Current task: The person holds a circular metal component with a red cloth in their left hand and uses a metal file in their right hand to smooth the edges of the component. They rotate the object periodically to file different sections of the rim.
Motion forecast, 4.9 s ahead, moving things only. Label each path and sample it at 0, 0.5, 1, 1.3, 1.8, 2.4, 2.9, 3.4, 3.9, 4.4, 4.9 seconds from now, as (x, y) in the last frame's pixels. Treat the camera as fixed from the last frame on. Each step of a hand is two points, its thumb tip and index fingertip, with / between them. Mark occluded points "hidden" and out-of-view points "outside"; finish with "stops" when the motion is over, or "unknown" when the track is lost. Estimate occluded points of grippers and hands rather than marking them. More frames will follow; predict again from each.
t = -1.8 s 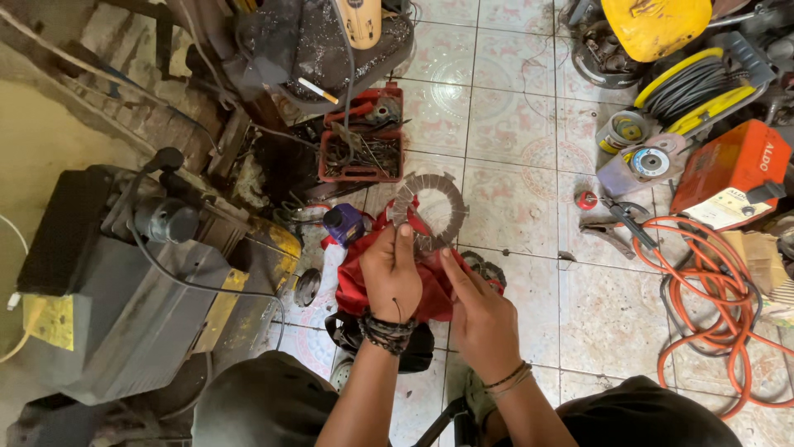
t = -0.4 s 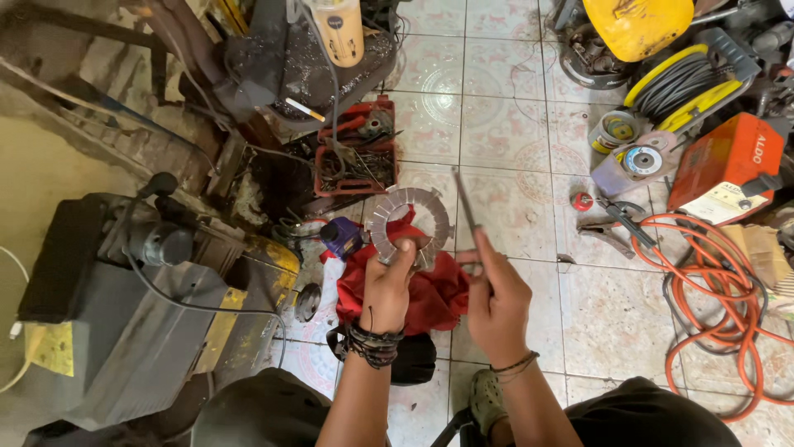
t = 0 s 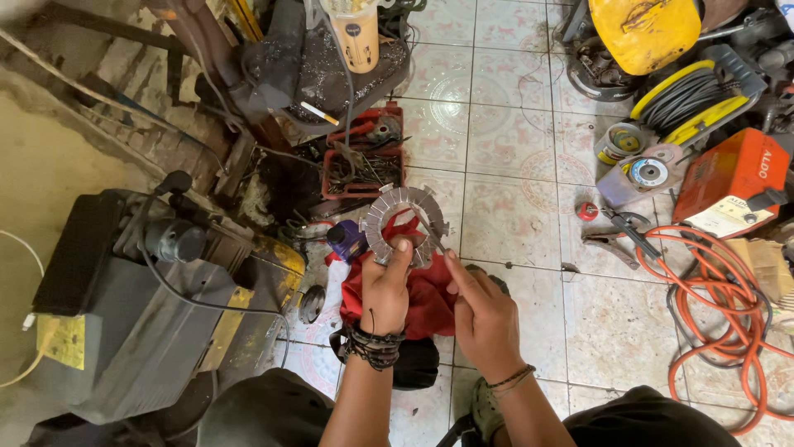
grooved metal clutch plate ring: (404, 226) (407, 229) (406, 229) (360, 218) (442, 256) (477, 236) (430, 215) (434, 215) (438, 216) (394, 209) (436, 278)
thin metal hacksaw blade (file): (452, 260) (451, 259) (449, 259) (456, 261) (484, 274) (508, 274) (471, 276) (457, 273) (457, 273) (457, 274) (470, 305)
left hand: (406, 241)/(418, 259) (408, 244)/(417, 266) (412, 245)/(399, 285) (364, 230)/(353, 282) (438, 268)/(448, 278) (469, 268)/(466, 283) (425, 248)/(411, 272) (429, 250)/(427, 261) (432, 249)/(420, 272) (391, 235)/(394, 249) (438, 297)/(431, 305)
right hand: (468, 291)/(451, 256) (469, 293)/(449, 255) (469, 293)/(451, 257) (472, 295)/(455, 259) (468, 273)/(459, 282) (491, 264)/(477, 256) (477, 274)/(457, 306) (463, 278)/(452, 311) (461, 279)/(458, 314) (461, 277)/(460, 314) (457, 282)/(468, 299)

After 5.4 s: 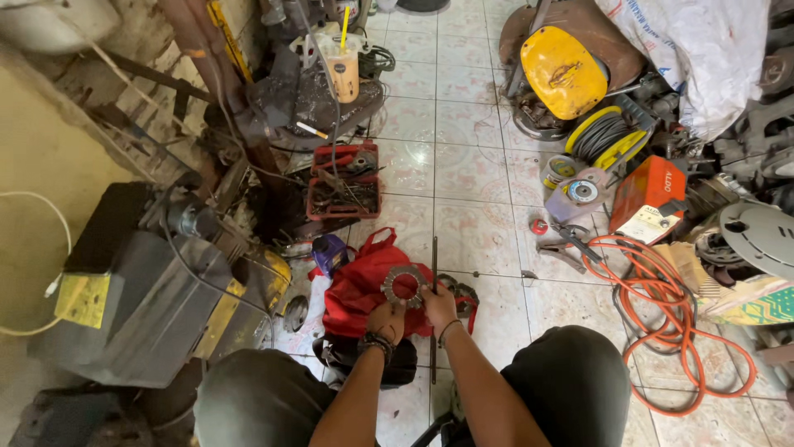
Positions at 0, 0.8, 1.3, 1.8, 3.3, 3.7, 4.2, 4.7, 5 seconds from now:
grooved metal clutch plate ring: (404, 286) (374, 293) (404, 291) (400, 290) (406, 198) (393, 190) (391, 188) (394, 191) (399, 197)
thin metal hacksaw blade (file): (434, 304) (400, 295) (428, 306) (422, 303) (443, 214) (439, 215) (412, 235) stops
left hand: (403, 295)/(400, 317) (376, 302)/(369, 313) (405, 302)/(399, 317) (396, 303)/(398, 314) (393, 221)/(402, 231) (385, 215)/(394, 231) (379, 216)/(387, 236) (382, 219)/(388, 240) (386, 222)/(389, 245)
right hand: (424, 286)/(420, 295) (392, 290)/(392, 296) (408, 295)/(418, 301) (408, 292)/(416, 300) (430, 206)/(423, 219) (450, 202)/(418, 220) (420, 227)/(410, 262) (416, 234)/(412, 267) (415, 235)/(413, 267)

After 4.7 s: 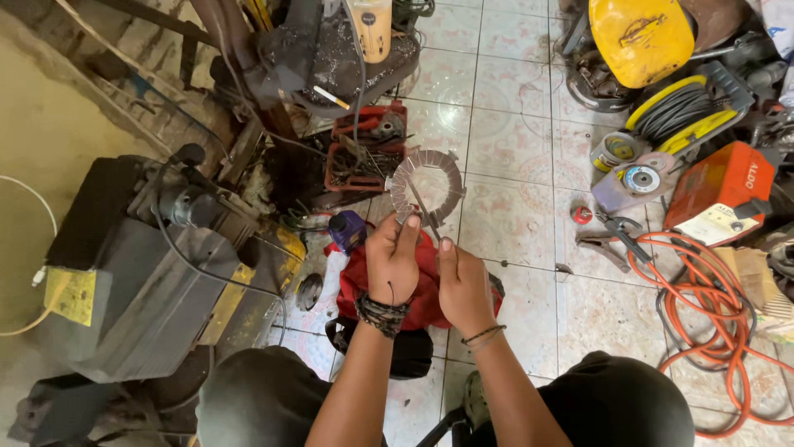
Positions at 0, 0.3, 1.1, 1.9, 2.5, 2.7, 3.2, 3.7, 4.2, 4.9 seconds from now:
grooved metal clutch plate ring: (427, 187) (432, 195) (397, 183) (386, 176) (394, 177) (385, 174) (379, 173) (385, 175) (386, 177) (394, 183)
thin metal hacksaw blade (file): (443, 246) (446, 241) (434, 255) (450, 247) (425, 241) stops
left hand: (409, 220)/(414, 246) (414, 225)/(415, 252) (386, 215)/(393, 240) (378, 209)/(388, 236) (384, 210)/(389, 239) (376, 206)/(379, 236) (372, 205)/(372, 236) (375, 206)/(382, 233) (378, 208)/(379, 239) (383, 210)/(381, 240)
right hand: (449, 242)/(441, 278) (447, 243)/(441, 278) (434, 250)/(432, 283) (457, 239)/(433, 261) (437, 270)/(421, 231) stops

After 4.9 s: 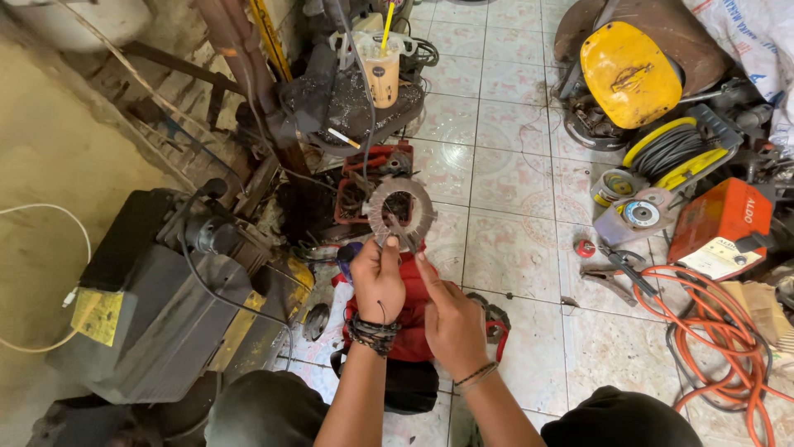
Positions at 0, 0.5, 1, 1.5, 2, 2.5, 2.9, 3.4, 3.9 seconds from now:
grooved metal clutch plate ring: (399, 214) (406, 216) (411, 215) (421, 216) (447, 226) (445, 227) (411, 209) (434, 217) (429, 216)
thin metal hacksaw blade (file): (423, 264) (424, 260) (426, 258) (436, 259) (456, 266) (456, 273) (462, 288) stops
left hand: (389, 238)/(386, 266) (396, 243)/(402, 259) (397, 239)/(393, 266) (404, 243)/(414, 269) (428, 255)/(436, 280) (432, 252)/(432, 280) (398, 237)/(407, 265) (422, 246)/(427, 276) (418, 244)/(427, 270)
right hand: (441, 300)/(421, 258) (440, 298)/(421, 255) (441, 303)/(424, 254) (452, 303)/(431, 256) (471, 309)/(450, 261) (469, 322)/(458, 275) (477, 332)/(463, 287) (477, 324)/(463, 278) (474, 326)/(460, 280)

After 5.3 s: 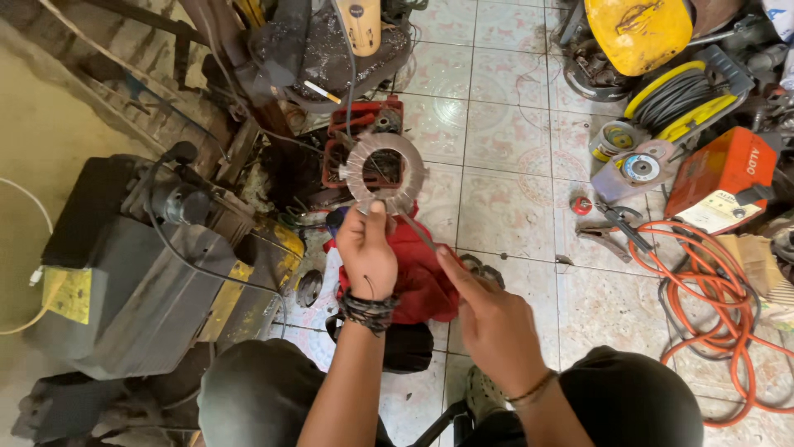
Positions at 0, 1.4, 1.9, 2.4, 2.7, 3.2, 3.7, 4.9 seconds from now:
grooved metal clutch plate ring: (385, 173) (431, 200) (428, 199) (371, 188) (389, 193) (451, 228) (479, 205) (440, 187)
thin metal hacksaw blade (file): (445, 257) (478, 248) (473, 251) (466, 264) (486, 253) (501, 260) (515, 258) (475, 260)
left hand: (374, 204)/(381, 233) (443, 225)/(449, 224) (441, 224)/(445, 226) (387, 222)/(390, 225) (404, 219)/(406, 225) (447, 248)/(445, 254) (425, 216)/(437, 229) (430, 227)/(430, 244)
right hand: (468, 300)/(442, 252) (488, 240)/(467, 286) (480, 246)/(452, 260) (468, 261)/(454, 277) (490, 251)/(458, 255) (486, 250)/(476, 261) (499, 242)/(496, 257) (483, 256)/(452, 275)

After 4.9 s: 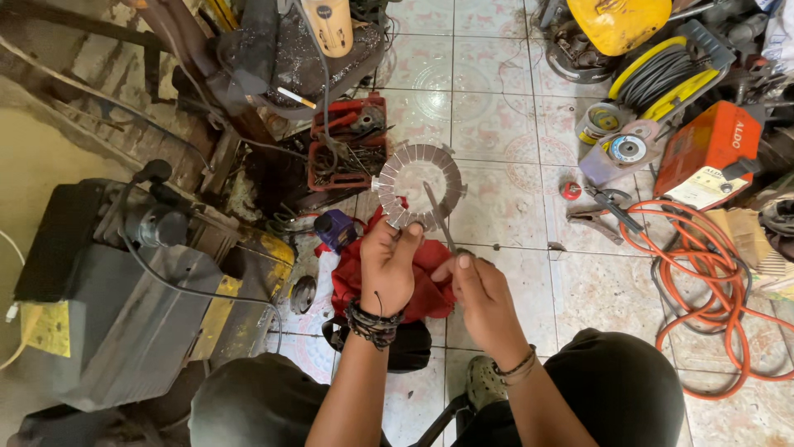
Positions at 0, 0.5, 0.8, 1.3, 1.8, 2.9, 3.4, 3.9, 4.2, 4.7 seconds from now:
grooved metal clutch plate ring: (419, 186) (414, 183) (421, 185) (430, 192) (426, 193) (370, 177) (398, 182) stops
thin metal hacksaw blade (file): (459, 258) (448, 262) (448, 258) (448, 256) (443, 257) (441, 262) stops
left hand: (413, 228)/(414, 246) (406, 226)/(409, 242) (410, 227)/(418, 238) (416, 230)/(420, 241) (414, 233)/(420, 236) (372, 216)/(378, 232) (400, 220)/(405, 226) (382, 216)/(402, 236) (389, 215)/(410, 233) (381, 217)/(399, 240)
right hand: (467, 254)/(437, 275) (454, 257)/(433, 284) (457, 255)/(441, 288) (457, 253)/(443, 289) (453, 254)/(443, 288) (446, 257)/(434, 293) (444, 259)/(432, 293) (438, 266)/(436, 298) (445, 263)/(434, 294) (442, 259)/(434, 290)

